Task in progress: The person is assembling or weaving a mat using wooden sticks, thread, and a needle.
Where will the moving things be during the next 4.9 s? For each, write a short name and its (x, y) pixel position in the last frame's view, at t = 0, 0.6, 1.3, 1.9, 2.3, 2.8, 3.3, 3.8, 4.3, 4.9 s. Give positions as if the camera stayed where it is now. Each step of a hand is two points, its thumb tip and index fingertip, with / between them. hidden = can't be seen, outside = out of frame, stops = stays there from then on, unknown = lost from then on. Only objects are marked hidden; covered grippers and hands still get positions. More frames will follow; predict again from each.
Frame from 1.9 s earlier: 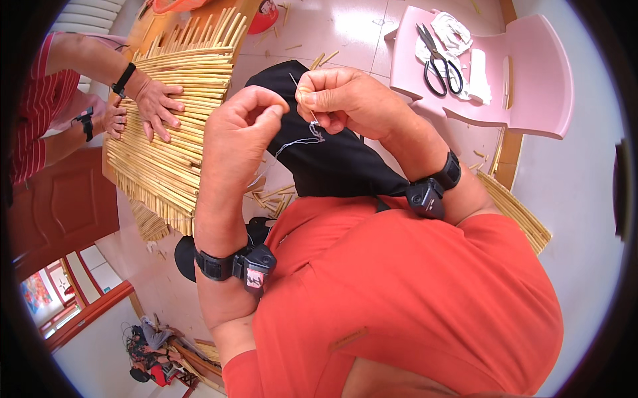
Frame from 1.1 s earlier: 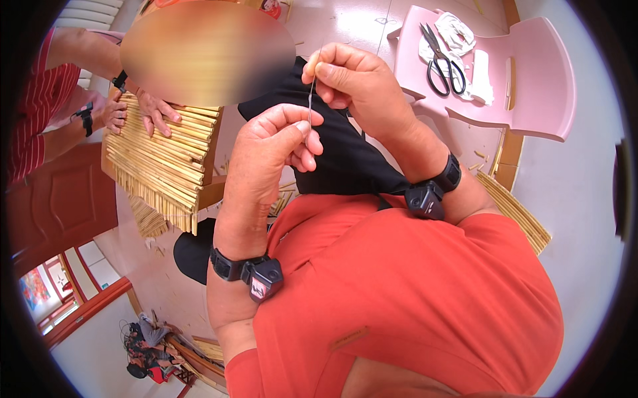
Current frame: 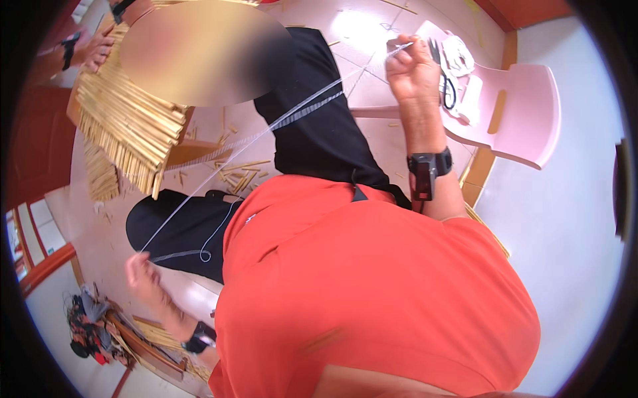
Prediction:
metal sewing needle: (408, 45) (432, 37) (453, 53) (467, 49) (384, 64) (228, 129) (222, 193) (204, 195) (217, 180) (196, 194)
long white thread: (274, 125) (277, 169) (322, 166) (344, 164) (278, 194) (263, 217) (253, 214) (244, 211) (252, 208) (247, 215)
left hand: (135, 255)/(140, 251) (150, 316)/(153, 315) (207, 200)/(212, 193) (302, 135)/(307, 124) (239, 173)/(242, 174) (205, 224)/(202, 222) (209, 175)/(220, 173) (187, 180)/(195, 175) (210, 178)/(217, 171) (194, 184)/(197, 178)
right hand: (419, 39)/(416, 39) (443, 34)/(436, 34) (462, 49)/(457, 48) (469, 47)/(462, 46) (245, 155)/(236, 144) (222, 142)/(231, 152) (222, 182)/(223, 180) (226, 183)/(229, 180) (224, 183)/(223, 179) (237, 166)/(233, 157)

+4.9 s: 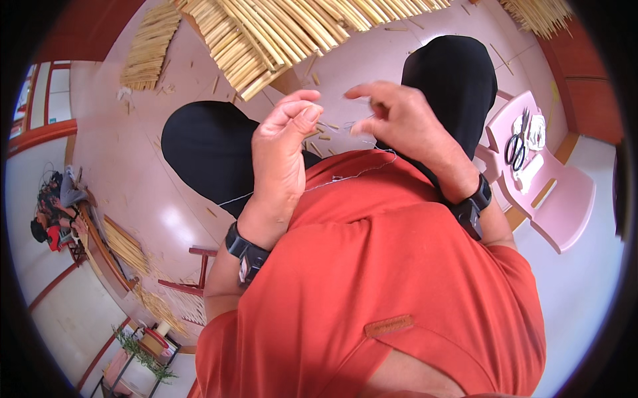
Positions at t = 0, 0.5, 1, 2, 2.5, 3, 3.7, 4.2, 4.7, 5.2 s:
metal sewing needle: (307, 123) (341, 100) (385, 74) hidden hidden (413, 67) (389, 88) (489, 105) (521, 116) (540, 75)
long white thread: (359, 174) (378, 177) (384, 175) (386, 177) (382, 180) (386, 177) (382, 179) (409, 164) (314, 118) (416, 163)
left hand: (313, 112)/(317, 107) (337, 95)/(340, 86) (338, 93)/(331, 72) (340, 100)/(340, 89) (352, 85)/(350, 78) (354, 100)/(352, 95) (341, 92)/(331, 85) (91, 158)/(81, 155) (83, 186)/(80, 179) (229, 119)/(189, 58)
right hand: (360, 120)/(361, 109) (349, 93)/(350, 107) (363, 90)/(364, 105) (366, 95)/(368, 109) (361, 117)/(363, 115) (399, 79)/(390, 95) (380, 102)/(383, 118) (519, 68)/(507, 57) (528, 116)/(523, 113) (569, 113)/(565, 100)

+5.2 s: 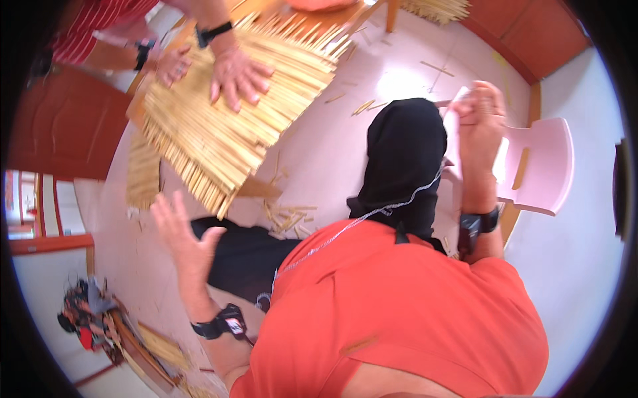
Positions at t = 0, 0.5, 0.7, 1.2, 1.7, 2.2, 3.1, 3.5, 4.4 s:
metal sewing needle: (447, 73) outside (357, 78) (341, 63) (340, 61) (339, 58) (346, 59) (321, 84) (316, 83)
long white thread: (359, 218) (397, 130) (342, 197) (344, 161) (350, 152) (350, 141) (357, 149) (350, 170) (347, 169)
left hand: (219, 228)/(177, 192) (303, 83)/(285, 48) (339, 108)/(327, 61) (308, 101)/(309, 56) (309, 98)/(309, 56) (311, 76)/(304, 48) (306, 84)/(309, 56) (303, 89)/(308, 56) (301, 90)/(308, 58)
right hand: (480, 91)/(472, 81) outside (363, 71)/(355, 72) (340, 67)/(335, 71) (339, 60)/(335, 64) (340, 58)/(332, 63) (347, 57)/(341, 61) (325, 83)/(324, 87) (319, 83)/(314, 84)

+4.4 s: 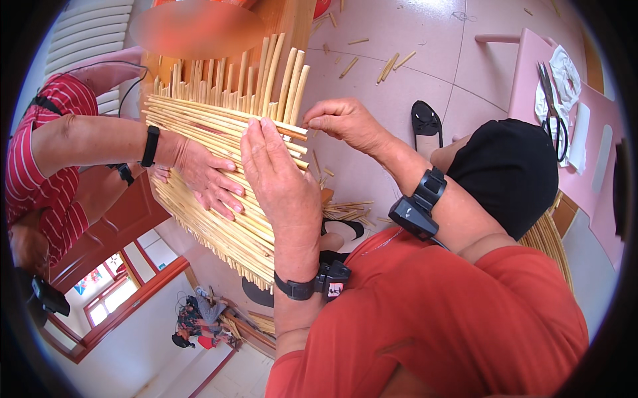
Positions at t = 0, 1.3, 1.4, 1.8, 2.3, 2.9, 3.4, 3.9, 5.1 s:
long white thread: (377, 246) (370, 245) (370, 245) (371, 248) (371, 247) (368, 247) (370, 248) (392, 239) (372, 259)
left hand: (288, 156)/(266, 120) (317, 166)/(265, 116) (323, 167)/(265, 118) (321, 162)/(265, 116) (318, 163)/(267, 119) unknown
right hand: (308, 123)/(302, 126) (306, 114)/(300, 117) (307, 113)/(301, 116) (304, 116)/(299, 120) (301, 119)/(297, 121) (300, 120)/(297, 123) (301, 120)/(298, 123) (312, 97)/(311, 99) (334, 80)/(327, 87)

